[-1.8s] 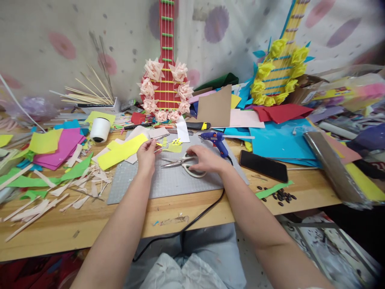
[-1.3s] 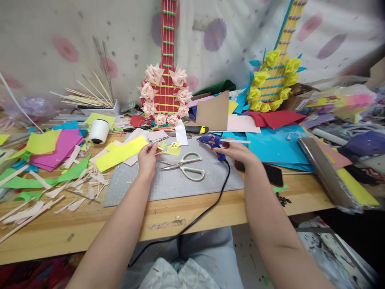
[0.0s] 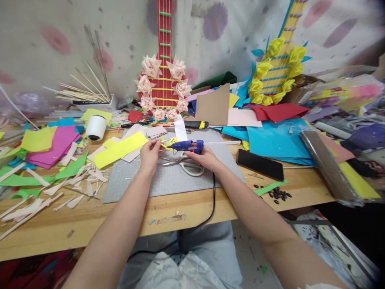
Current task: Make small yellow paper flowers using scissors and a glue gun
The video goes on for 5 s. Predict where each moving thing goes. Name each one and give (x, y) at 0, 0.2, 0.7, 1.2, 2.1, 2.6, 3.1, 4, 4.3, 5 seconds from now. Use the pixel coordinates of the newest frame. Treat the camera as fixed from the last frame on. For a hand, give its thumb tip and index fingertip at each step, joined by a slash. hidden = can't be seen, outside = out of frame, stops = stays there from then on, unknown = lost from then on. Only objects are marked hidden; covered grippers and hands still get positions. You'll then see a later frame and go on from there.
blue hot glue gun: (191, 147) (190, 147) (190, 146) (209, 134) stops
thin stick with yellow paper tip: (164, 146) (163, 146) (164, 146) (163, 146) (164, 145) (165, 145) (167, 143) (165, 145) (156, 144) (167, 127)
left hand: (162, 140)/(161, 141) (162, 140)/(161, 141) (162, 140)/(161, 141) (162, 140)/(161, 141) (162, 140)/(160, 142) (162, 139)/(160, 143) (159, 139)/(158, 142) (159, 139)/(158, 141) (148, 136)/(150, 137) (165, 128)/(166, 129)
right hand: (185, 152)/(185, 153) (185, 152)/(186, 153) (186, 152)/(186, 153) (202, 138)/(204, 141) (165, 150)/(166, 146) (166, 146)/(166, 146) (174, 140)/(175, 144) (169, 145)/(173, 149) (179, 145)/(176, 141) (179, 142)/(175, 142)

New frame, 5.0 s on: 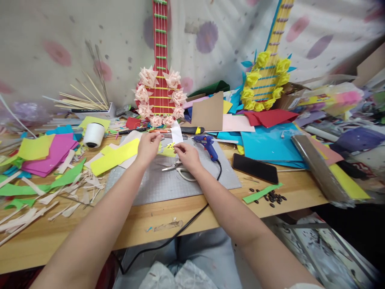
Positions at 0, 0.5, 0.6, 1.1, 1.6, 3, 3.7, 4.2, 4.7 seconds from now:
thin stick with yellow paper tip: (164, 134) hidden hidden hidden hidden hidden hidden (185, 139) (171, 149)
small yellow paper piece: (168, 153) (168, 153) (168, 153) (168, 153) (165, 154) (135, 145) (135, 145) (132, 148) (146, 151)
left hand: (162, 135)/(163, 136) (172, 140)/(174, 139) (173, 137)/(172, 134) (174, 148)/(170, 143) (164, 153)/(160, 152) (167, 139)/(170, 136) (169, 144)/(165, 140) (131, 150)/(121, 150) (142, 153)/(139, 147)
right hand: (176, 148)/(172, 148) (181, 148)/(178, 149) (181, 147)/(179, 148) (183, 144)/(182, 145) (182, 149)/(179, 148) (183, 147)/(179, 145) (175, 151)/(172, 148) (184, 142)/(181, 144) (173, 149)/(174, 152)

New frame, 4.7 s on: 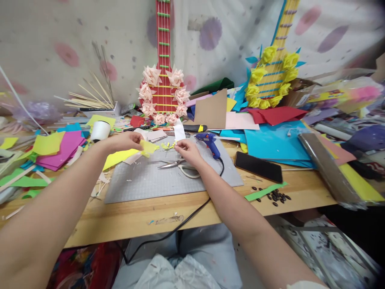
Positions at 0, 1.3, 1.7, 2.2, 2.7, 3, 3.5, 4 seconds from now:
blue hot glue gun: (209, 140) (209, 140) (209, 140) (209, 140) (209, 140) (212, 133) (214, 127) (189, 136)
thin stick with yellow paper tip: (173, 146) hidden hidden hidden hidden (158, 149) (147, 141) (153, 147)
small yellow paper piece: (149, 148) (141, 137) (144, 141) (147, 140) (149, 143) (150, 145) (152, 148) hidden
left hand: (145, 150)/(142, 144) (142, 143)/(142, 142) (146, 146)/(138, 143) (147, 145)/(144, 145) (159, 154)/(157, 152) (158, 153)/(157, 153) (146, 143)/(145, 142) (154, 147)/(153, 144)
right hand: (175, 146)/(176, 149) (168, 151)/(167, 153) (185, 147)/(185, 151) (207, 151)/(218, 155) (204, 147)/(210, 148) (207, 138)/(209, 138) (206, 129)/(206, 132) (182, 139)/(182, 142)

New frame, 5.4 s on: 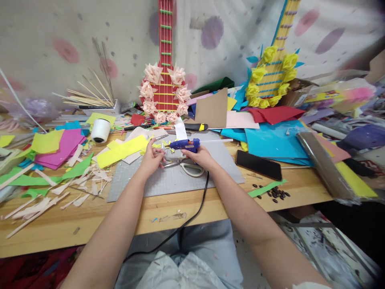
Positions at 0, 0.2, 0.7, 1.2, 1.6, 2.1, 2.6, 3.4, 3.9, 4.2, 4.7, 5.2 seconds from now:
blue hot glue gun: (187, 145) (186, 146) (185, 146) (185, 146) (186, 146) (186, 145) (187, 144) (211, 133) (211, 137) stops
thin stick with yellow paper tip: (161, 148) (161, 148) (161, 149) (161, 148) (161, 149) (162, 149) (161, 148) (158, 146) (154, 144) (158, 145) (171, 148) (171, 149)
left hand: (165, 153)/(156, 138) (166, 154)/(156, 138) (166, 154)/(156, 138) (166, 154)/(158, 139) (166, 155)/(158, 138) (166, 155)/(159, 138) (166, 155)/(159, 138) (163, 152)/(154, 136) (160, 148)/(148, 138) (167, 149)/(155, 139) (152, 145)/(148, 137) (145, 146)/(135, 149)
right hand: (182, 150)/(184, 153) (181, 151)/(184, 155) (181, 152)/(184, 155) (180, 151)/(184, 155) (180, 151)/(185, 156) (181, 151)/(187, 157) (182, 149)/(187, 155) (205, 136)/(207, 139) (211, 145)/(221, 142) (187, 151)/(189, 149) (172, 151)/(173, 148) (173, 150)/(174, 148)

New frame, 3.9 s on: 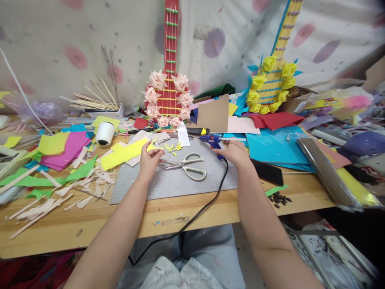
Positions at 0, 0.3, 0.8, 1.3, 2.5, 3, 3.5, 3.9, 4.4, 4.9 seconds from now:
thin stick with yellow paper tip: (158, 148) (161, 148) (174, 152) (174, 152) (170, 156) stops
small yellow paper piece: (151, 148) (151, 148) (151, 148) (148, 149) (168, 148) stops
left hand: (164, 151)/(152, 141) (170, 152)/(158, 143) (156, 148)/(151, 141) (148, 149)/(139, 151) (165, 152)/(166, 150) (166, 153)/(165, 150) (164, 153)/(164, 150) (164, 153)/(163, 150) (164, 154)/(164, 151) (167, 155)/(164, 151)
right hand: (213, 150)/(223, 147) (190, 154)/(191, 153) (174, 155)/(176, 151) (176, 154)/(177, 152) (174, 156)/(173, 157) stops

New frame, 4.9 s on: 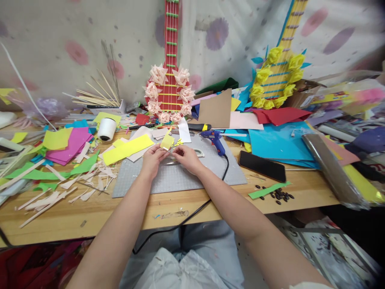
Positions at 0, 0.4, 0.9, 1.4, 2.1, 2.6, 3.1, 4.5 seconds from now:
small yellow paper piece: (167, 142) (168, 142) (168, 142) (168, 142) (173, 145) (172, 145) (175, 141) (175, 142)
left hand: (168, 151)/(165, 146) (167, 150)/(165, 144) (167, 151)/(163, 143) (168, 149)/(165, 142) (172, 150)/(169, 144) (172, 149)/(169, 144) (173, 146)/(170, 141) (172, 143)/(171, 145)
right hand: (173, 154)/(173, 155) (173, 153)/(173, 154) (173, 153)/(173, 154) (173, 154)/(173, 155) (175, 148)/(175, 150) (174, 149)/(174, 150) (173, 149)/(174, 144) (176, 142)/(179, 145)

